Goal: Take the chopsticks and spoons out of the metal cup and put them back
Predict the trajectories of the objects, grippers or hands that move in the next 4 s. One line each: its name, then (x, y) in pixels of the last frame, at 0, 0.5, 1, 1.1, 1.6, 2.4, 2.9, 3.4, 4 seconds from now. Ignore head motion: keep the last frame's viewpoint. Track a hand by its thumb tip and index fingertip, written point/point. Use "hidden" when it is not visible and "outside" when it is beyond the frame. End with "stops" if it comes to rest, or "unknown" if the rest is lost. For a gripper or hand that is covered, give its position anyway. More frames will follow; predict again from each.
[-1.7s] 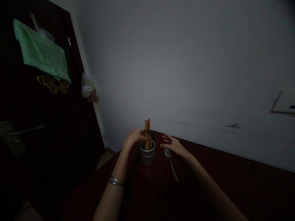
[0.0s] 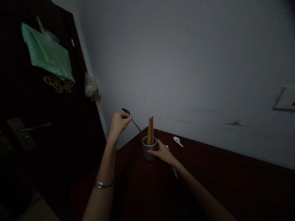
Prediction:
long-handled metal spoon: (135, 124) (127, 164) (129, 176) stops
left hand: (132, 117)/(131, 120) (129, 153)/(127, 155) (132, 165)/(131, 166) (133, 166)/(131, 167) (137, 151)/(132, 153) (152, 133)/(151, 134) (153, 128)/(153, 129) stops

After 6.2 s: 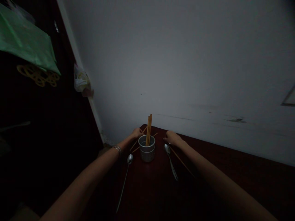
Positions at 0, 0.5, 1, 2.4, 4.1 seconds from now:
wooden chopstick: (138, 139) (110, 162) hidden (111, 184) (111, 184)
wooden chopstick: hidden hidden hidden (185, 137) (193, 165)
wooden chopstick: hidden hidden hidden (159, 127) (140, 140)
left hand: (145, 136)/(143, 137) (120, 153)/(122, 151) unknown

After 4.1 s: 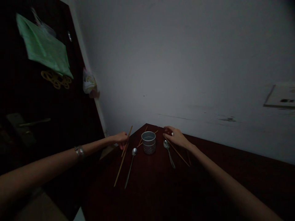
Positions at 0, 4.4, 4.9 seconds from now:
wooden chopstick: (178, 153) (178, 153) (182, 167)
right hand: (164, 134)/(164, 128) (182, 156)/(182, 155) (180, 161)/(179, 153)

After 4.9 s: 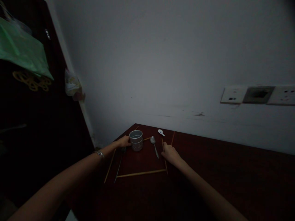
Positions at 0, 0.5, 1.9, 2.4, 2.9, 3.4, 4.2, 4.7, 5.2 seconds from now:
long-handled metal spoon: (120, 164) (120, 163) (129, 172) stops
left hand: (132, 145)/(133, 142) (127, 145)/(125, 146) (126, 174)/(126, 174) (125, 175)/(126, 174) (125, 167)/(124, 168) (115, 155)/(113, 154) (119, 154)/(119, 152) (161, 164)/(158, 162) (172, 154)/(167, 151)
right hand: (164, 153)/(163, 147) (156, 148)/(154, 145) (157, 148)/(158, 144) (147, 146)/(150, 139) (162, 140)/(161, 136) (188, 144)/(186, 142) (199, 152)/(195, 151) (203, 160)/(198, 157) (206, 163)/(200, 159)

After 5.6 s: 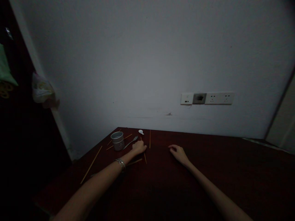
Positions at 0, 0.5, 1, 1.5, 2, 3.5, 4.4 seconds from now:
left hand: (146, 146)/(143, 147) (167, 154)/(165, 150) (165, 151)/(163, 146) (165, 151)/(165, 149) (165, 151)/(165, 148) (165, 152)/(165, 149) (164, 149)/(167, 147)
right hand: (172, 150)/(168, 148) (187, 154)/(184, 149) (201, 160)/(205, 156) stops

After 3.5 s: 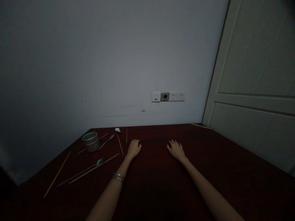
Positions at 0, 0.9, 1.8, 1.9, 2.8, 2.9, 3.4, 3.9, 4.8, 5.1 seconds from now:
wooden chopstick: (58, 174) (58, 174) (58, 174) (58, 174) (46, 174) (38, 169) (92, 120) (134, 131) (148, 142) (147, 142)
wooden chopstick: (94, 169) (94, 169) (94, 169) (94, 169) (94, 162) (95, 157) (110, 131) (132, 132) (149, 135) (148, 135)
left hand: (140, 144)/(140, 142) (139, 141)/(142, 139) (62, 158)/(64, 160) unknown

